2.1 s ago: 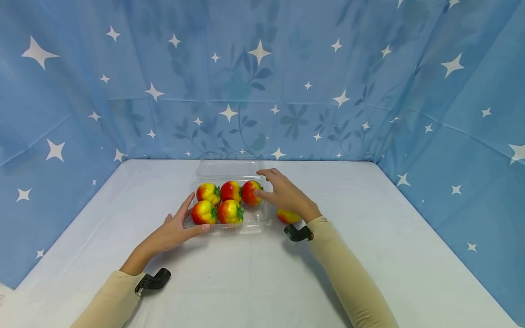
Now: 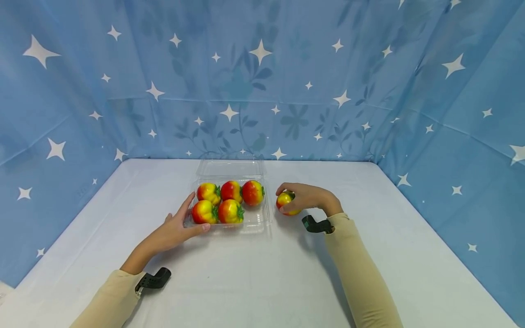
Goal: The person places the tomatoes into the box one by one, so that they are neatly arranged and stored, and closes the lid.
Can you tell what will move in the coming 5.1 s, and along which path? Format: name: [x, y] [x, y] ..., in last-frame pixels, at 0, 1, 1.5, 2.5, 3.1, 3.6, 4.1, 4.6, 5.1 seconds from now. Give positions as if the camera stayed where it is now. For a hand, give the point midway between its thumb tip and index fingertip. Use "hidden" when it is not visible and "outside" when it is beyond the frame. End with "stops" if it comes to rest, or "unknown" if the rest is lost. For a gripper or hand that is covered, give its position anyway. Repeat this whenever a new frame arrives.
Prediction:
red and yellow tomato: [287, 203] [279, 179] [264, 184] [253, 207] [256, 213] stops
right hand: [282, 205] [277, 181] [263, 185] [250, 209] [256, 198] [271, 176] [269, 179] [271, 177] [272, 174]

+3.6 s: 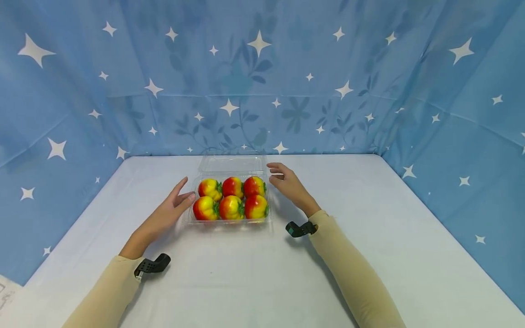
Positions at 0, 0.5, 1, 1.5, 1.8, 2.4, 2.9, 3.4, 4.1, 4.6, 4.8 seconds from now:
left hand: [194, 186] [197, 174] [196, 175] [198, 174] [198, 175] [198, 177] [195, 180] [189, 210] [194, 216] stops
right hand: [272, 171] [270, 174] [273, 173] [274, 170] [273, 173] [274, 177] [271, 181] [271, 180] [272, 180] [273, 180] [277, 182]

